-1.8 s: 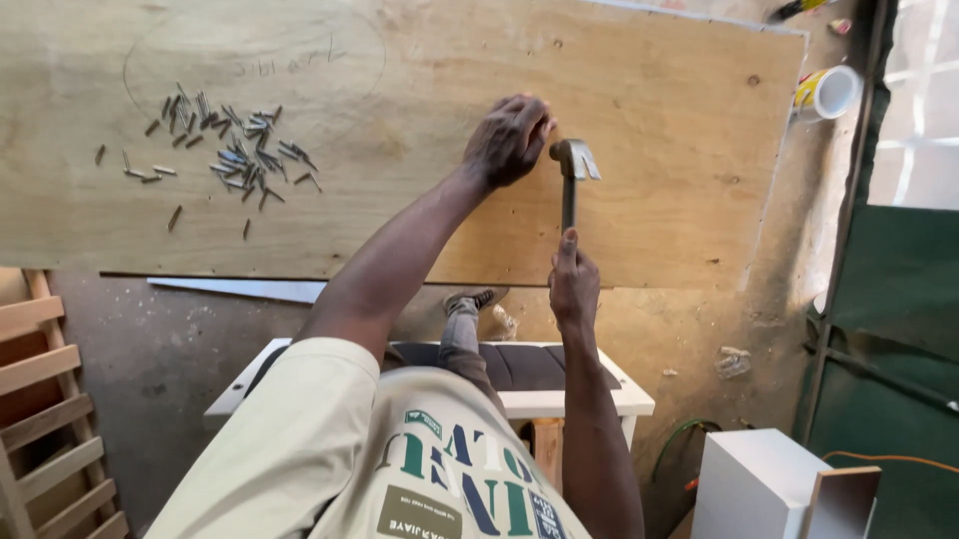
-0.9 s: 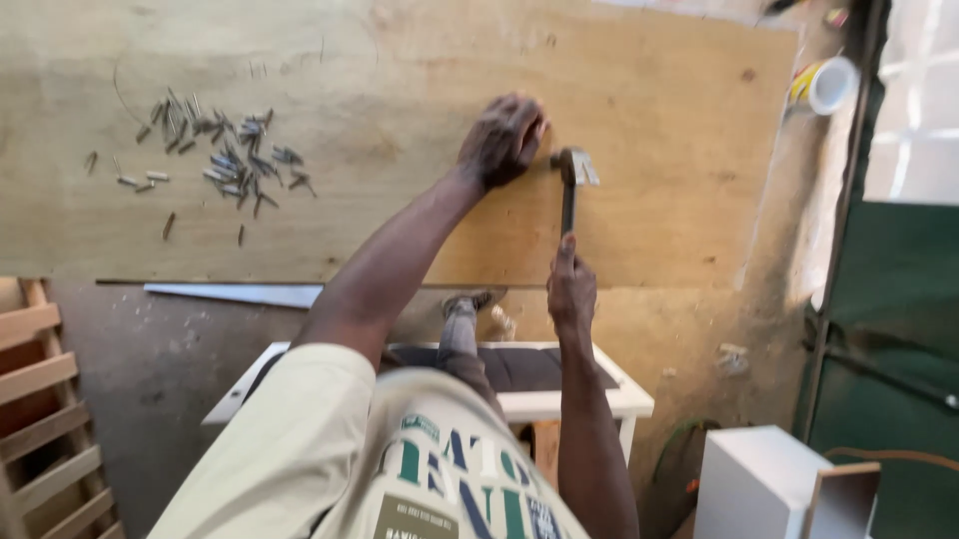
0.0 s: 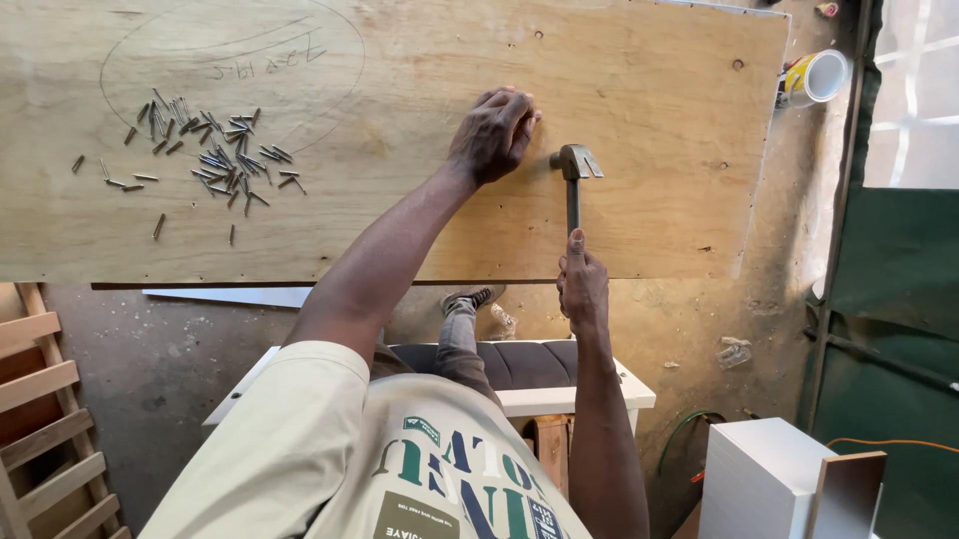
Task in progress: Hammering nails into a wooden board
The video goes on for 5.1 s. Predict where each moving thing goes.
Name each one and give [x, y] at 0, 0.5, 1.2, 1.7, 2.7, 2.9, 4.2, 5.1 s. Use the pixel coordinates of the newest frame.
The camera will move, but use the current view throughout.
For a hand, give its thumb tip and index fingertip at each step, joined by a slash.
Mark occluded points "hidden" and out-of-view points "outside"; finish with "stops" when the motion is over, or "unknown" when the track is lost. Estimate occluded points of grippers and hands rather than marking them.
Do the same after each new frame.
claw hammer: [572, 195] [576, 198] [602, 178] [582, 178] [612, 183] [571, 177] [533, 383] [468, 221]
left hand: [529, 117]/[529, 117] [559, 129]/[557, 130] [554, 130]/[555, 129] [554, 127]/[550, 130] [534, 130]/[542, 127] [533, 125]/[543, 124] [282, 163]/[289, 149] [292, 165]/[298, 158]
right hand: [578, 227]/[576, 276] [578, 231]/[566, 274] [594, 219]/[573, 256] [581, 213]/[564, 258] [599, 220]/[563, 250] [581, 213]/[556, 251] [526, 411]/[501, 445] [469, 261]/[448, 295]

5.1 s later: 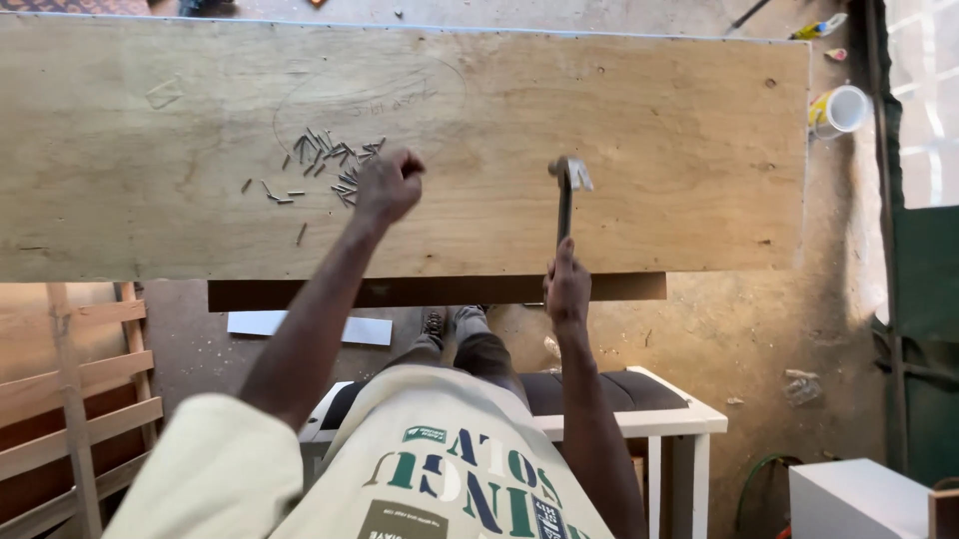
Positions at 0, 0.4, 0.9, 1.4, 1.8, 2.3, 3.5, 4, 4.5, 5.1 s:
claw hammer: [565, 207] [551, 178] [566, 193] [561, 165] [556, 178] [560, 178] [555, 152] [557, 175] [561, 183] [595, 189]
small metal nail: [421, 169] [456, 260] hidden hidden hidden hidden hidden hidden hidden [547, 234]
left hand: [417, 174]/[421, 169] [450, 256]/[454, 254] [509, 167]/[519, 144] [511, 175]/[519, 158] [511, 176]/[518, 157] [513, 171]/[517, 155] [508, 161]/[516, 140] [513, 162]/[514, 137] [510, 158]/[517, 138] [543, 230]/[548, 226]
right hand: [567, 239]/[548, 273] [555, 208]/[543, 249] [572, 219]/[556, 258] [564, 191]/[551, 236] [559, 209]/[545, 250] [564, 210]/[549, 252] [561, 178]/[544, 223] [565, 203]/[553, 247] [567, 216]/[555, 253] [555, 224]/[551, 239]

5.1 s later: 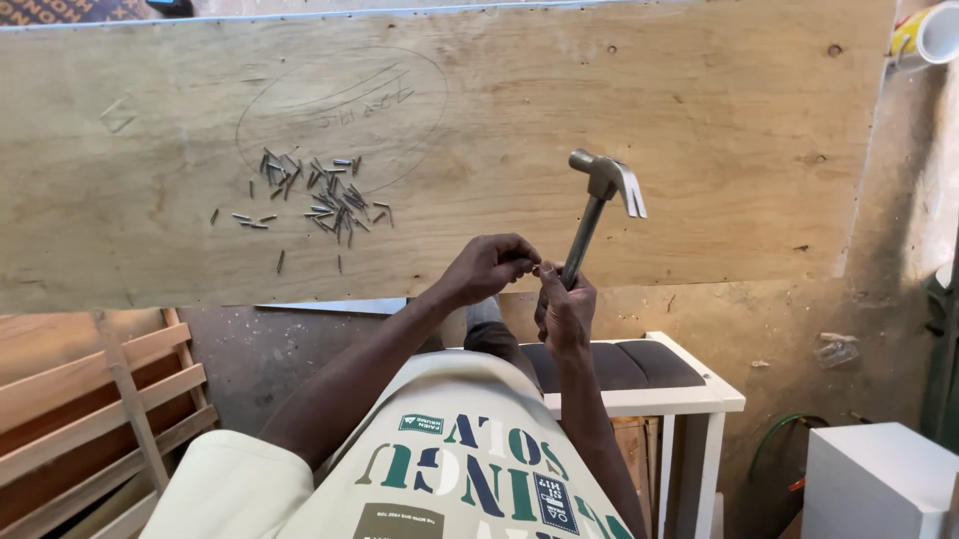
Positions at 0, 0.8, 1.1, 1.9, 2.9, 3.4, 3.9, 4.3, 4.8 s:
claw hammer: [590, 220] [638, 233] [609, 206] [593, 211] [562, 208] [564, 212] [569, 209] [562, 208] [570, 221]
small metal nail: [536, 269] [570, 163] [577, 165] hidden hidden hidden hidden hidden hidden
left hand: [532, 263]/[538, 257] [570, 163]/[570, 162] [578, 161]/[572, 165] [554, 148]/[556, 150] [526, 160]/[527, 164] [539, 161]/[538, 165] stops
right hand: [543, 262]/[541, 276] [607, 265]/[583, 287] [611, 247]/[582, 276] [594, 245]/[575, 288] [566, 244]/[554, 282] [572, 248]/[551, 285] [573, 247]/[553, 285] [565, 244]/[553, 288] [569, 254]/[556, 296]

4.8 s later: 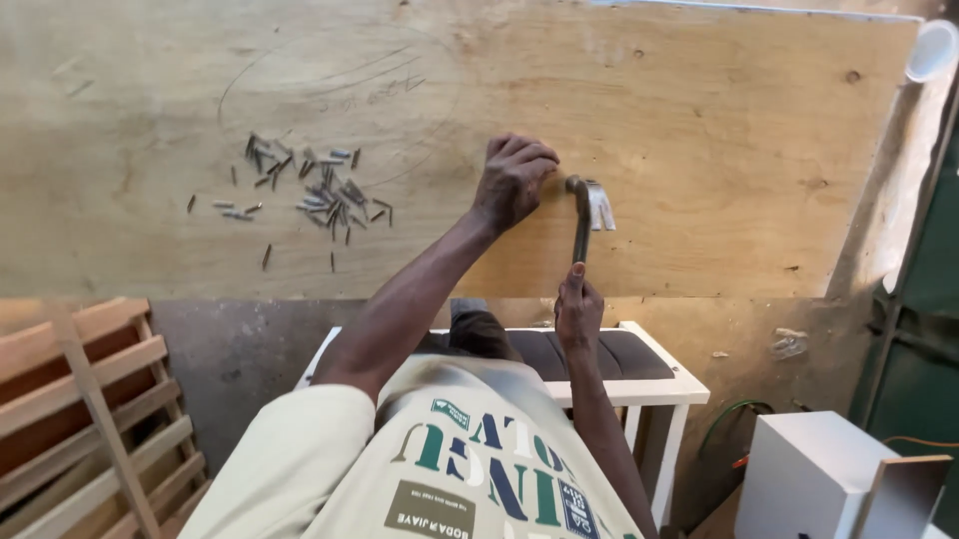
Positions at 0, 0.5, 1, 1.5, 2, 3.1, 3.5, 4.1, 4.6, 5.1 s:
claw hammer: [581, 229] [582, 230] [581, 229] [582, 213] [572, 219] [595, 222] [571, 208] [557, 255] [571, 301] [537, 281]
left hand: [555, 161]/[553, 173] [597, 117]/[595, 121] [563, 159]/[558, 160] [565, 164]/[558, 163] [560, 162]/[555, 164] [540, 146]/[559, 128] [545, 146]/[558, 129] [355, 155]/[343, 158] [349, 137]/[345, 130] [360, 166]/[360, 159]
right hand: [578, 264]/[560, 304] [579, 264]/[563, 307] [576, 263]/[557, 299] [580, 252]/[559, 291] [572, 255]/[555, 298] [575, 256]/[561, 289] [572, 245]/[559, 294] [556, 288]/[538, 329] [567, 335]/[538, 368] [518, 311]/[510, 344]

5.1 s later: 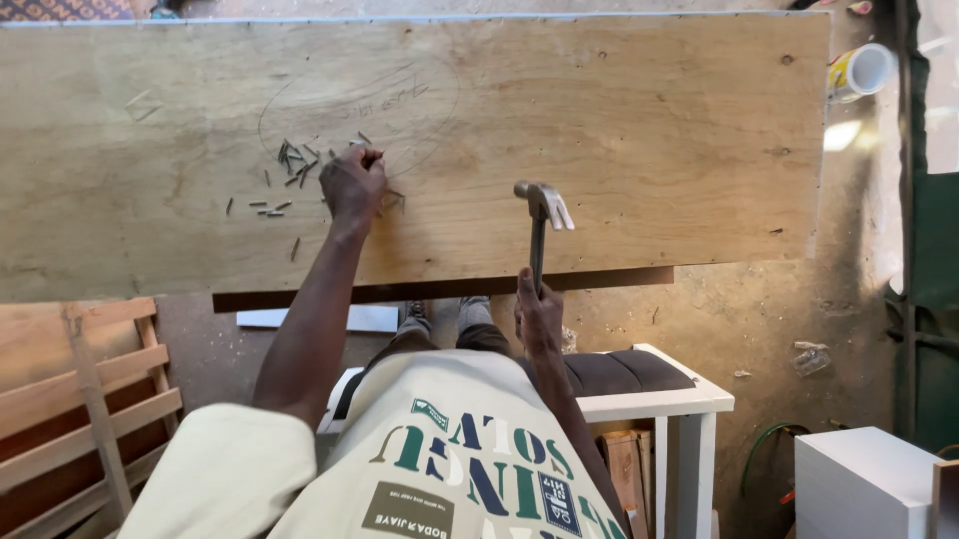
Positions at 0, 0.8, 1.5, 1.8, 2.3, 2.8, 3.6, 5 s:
claw hammer: [538, 237] [547, 212] [563, 236] [532, 251] [480, 180] [497, 186] [496, 197] [503, 231]
small metal nail: [379, 157] [517, 267] [463, 144] [455, 149] [460, 150] [462, 153] hidden hidden
left hand: [378, 161]/[378, 156] [510, 272]/[517, 272] [461, 144]/[464, 142] [456, 146]/[451, 147] [462, 148]/[456, 150] [463, 149]/[456, 151] [459, 151]/[453, 155] [402, 212]/[402, 209]
right hand: [524, 264]/[520, 301] [519, 257]/[525, 271] [534, 275]/[538, 298] [504, 284]/[506, 312] [486, 215]/[470, 248] [492, 219]/[479, 249] [497, 226]/[485, 259] [501, 262]/[489, 295]

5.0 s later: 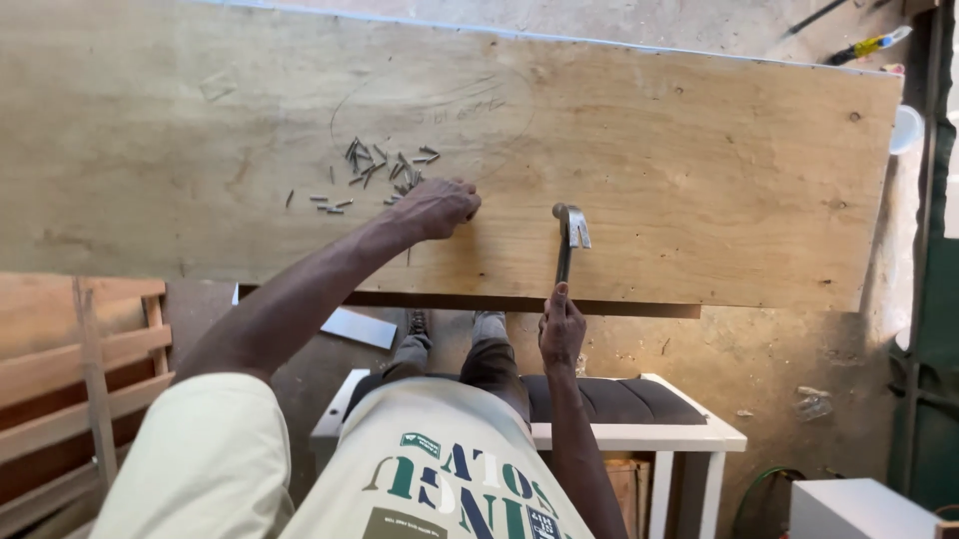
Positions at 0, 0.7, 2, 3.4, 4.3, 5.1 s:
claw hammer: [565, 252] [564, 264] [561, 195] [563, 207] [553, 204] [551, 206]
left hand: [462, 221]/[462, 218] [473, 219]/[468, 217] [521, 187]/[524, 186] [532, 171]/[530, 176] [512, 176]/[527, 163] [512, 172]/[527, 161]
right hand: [561, 283]/[543, 314] [546, 291]/[538, 325] [568, 230]/[556, 265] [563, 244]/[548, 278] stops

